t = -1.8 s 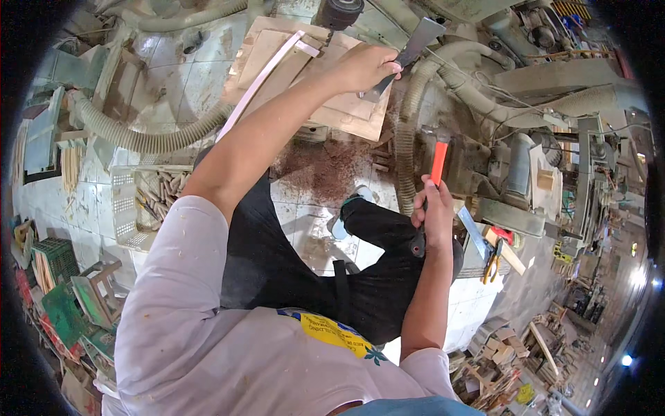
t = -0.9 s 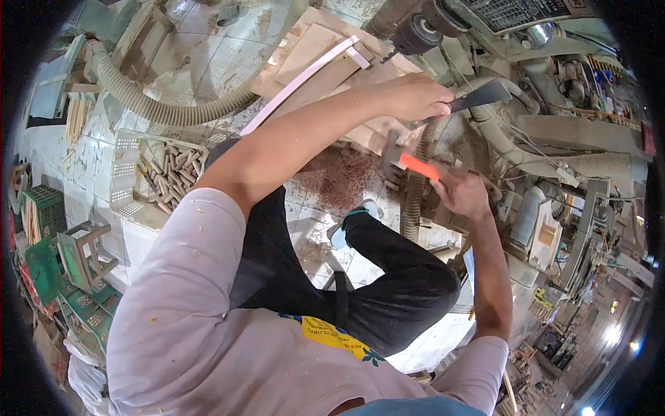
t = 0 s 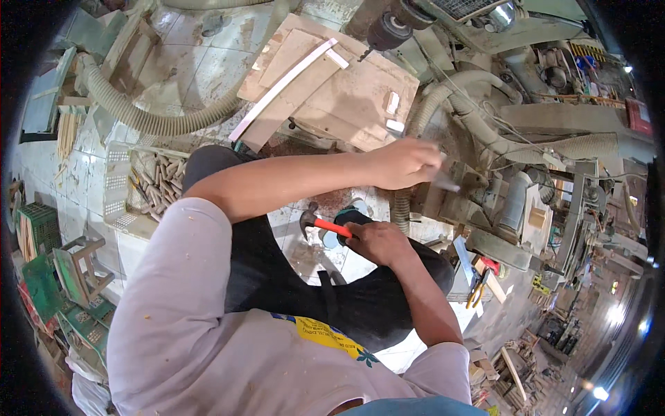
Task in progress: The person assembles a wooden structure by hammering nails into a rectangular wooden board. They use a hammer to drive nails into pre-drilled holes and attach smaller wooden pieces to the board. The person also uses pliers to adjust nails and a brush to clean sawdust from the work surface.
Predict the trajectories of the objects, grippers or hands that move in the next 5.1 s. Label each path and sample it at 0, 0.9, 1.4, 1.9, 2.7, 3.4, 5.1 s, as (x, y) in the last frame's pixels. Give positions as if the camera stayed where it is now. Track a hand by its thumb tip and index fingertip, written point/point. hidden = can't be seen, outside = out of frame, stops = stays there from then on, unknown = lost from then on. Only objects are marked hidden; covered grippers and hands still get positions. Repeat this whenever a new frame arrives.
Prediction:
claw hammer with orange and black handle: (339, 230) (350, 222) (348, 220) (352, 218) (352, 220) (356, 219) (417, 134)
long flat metal file: (424, 161) (444, 146) (434, 102) (435, 144) (408, 138) (422, 66) (427, 69)
left hand: (436, 180)/(427, 173) (457, 161)/(448, 153) (476, 116)/(456, 111) (447, 162)/(438, 151) (431, 108)/(427, 115) (442, 32)/(429, 45) (454, 63)/(441, 56)
right hand: (350, 242)/(352, 228) (359, 234)/(361, 222) (359, 233)/(361, 221) (362, 231)/(364, 221) (364, 232)/(362, 227) (369, 233)/(362, 228) (416, 132)/(408, 132)

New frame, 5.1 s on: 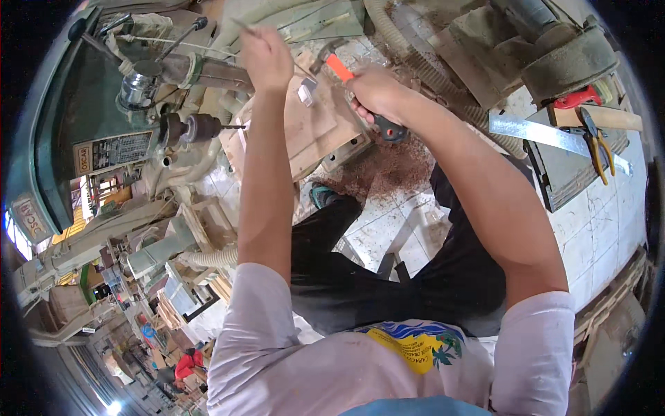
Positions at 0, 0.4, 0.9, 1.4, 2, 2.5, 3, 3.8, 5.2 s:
claw hammer with orange and black handle: (351, 82) (361, 61) (356, 64) (342, 73) (354, 60) (337, 63) (332, 54) (390, 54) (600, 119)
long flat metal file: (275, 54) (284, 41) (258, 79) (261, 77) (262, 72) (257, 74) (255, 73) (268, 86) (319, 197)
left hand: (268, 27)/(265, 34) (285, 12)/(274, 20) (244, 71)/(244, 76) (264, 65)/(245, 76) (267, 59)/(252, 65) (258, 59)/(246, 74) (260, 54)/(239, 62) (281, 87)/(282, 97) (332, 190)/(331, 201)
right hand: (346, 84)/(345, 91) (356, 62)/(354, 73) (350, 68)/(350, 78) (340, 78)/(342, 89) (349, 66)/(354, 81) (337, 61)/(335, 65) (336, 51)/(325, 49) (391, 68)/(382, 50) (596, 111)/(596, 112)

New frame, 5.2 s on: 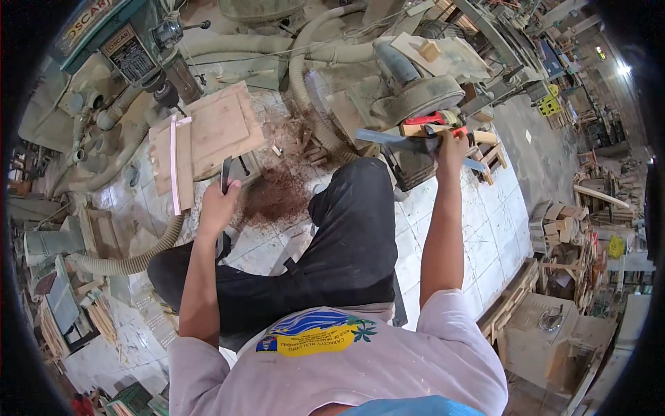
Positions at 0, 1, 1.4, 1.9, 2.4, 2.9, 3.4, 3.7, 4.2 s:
claw hammer with orange and black handle: (447, 133) (433, 136) stops
long flat metal file: (224, 187) (182, 176) (168, 191) (145, 188) (144, 191) (147, 176) (140, 185) (134, 188) (140, 188)
red-handled paintbrush: (428, 120) (449, 105) (240, 115) (282, 83) (251, 94) (236, 102) (179, 149) (223, 116) (235, 134)
wooden jig board with curved pink strip: (175, 161) (174, 154) (164, 165) (142, 171) (141, 170) (145, 160) (133, 167) (128, 171) (134, 171)
left hand: (236, 182)/(233, 193) (196, 153)/(178, 159) (164, 152)/(167, 165) (137, 157)/(147, 167) (134, 156)/(148, 163) (137, 147)/(153, 155) (123, 157)/(136, 165) (116, 163)/(129, 170) (123, 159)/(137, 166)
right hand: (445, 131)/(446, 132) (453, 101)/(453, 97) (245, 109)/(246, 107) (282, 81)/(284, 82) (257, 88)/(257, 89) (243, 100)/(243, 99) (179, 153)/(177, 144) (220, 115)/(221, 110) (241, 128)/(240, 129)

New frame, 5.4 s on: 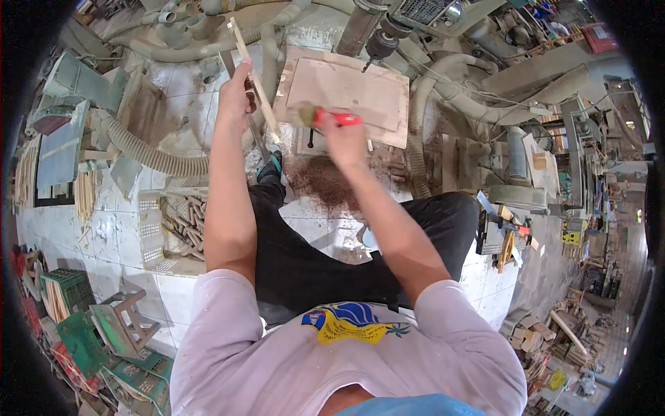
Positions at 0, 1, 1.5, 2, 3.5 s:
long flat metal file: (245, 104) (248, 106) (242, 109) hidden (402, 126)
red-handled paintbrush: (326, 118) (298, 78) (311, 112) (398, 110) (495, 156)
wooden jig board with curved pink strip: (255, 81) (257, 81) (255, 86) (269, 98) (378, 94)
left hand: (251, 59)/(255, 78) (251, 63)/(255, 82) (252, 67)/(253, 85) (278, 87)/(261, 99) (270, 34)/(266, 38)
right hand: (334, 116)/(333, 118) (306, 87)/(304, 77) (314, 121)/(311, 112) (388, 127)/(384, 110) (604, 222)/(608, 198)

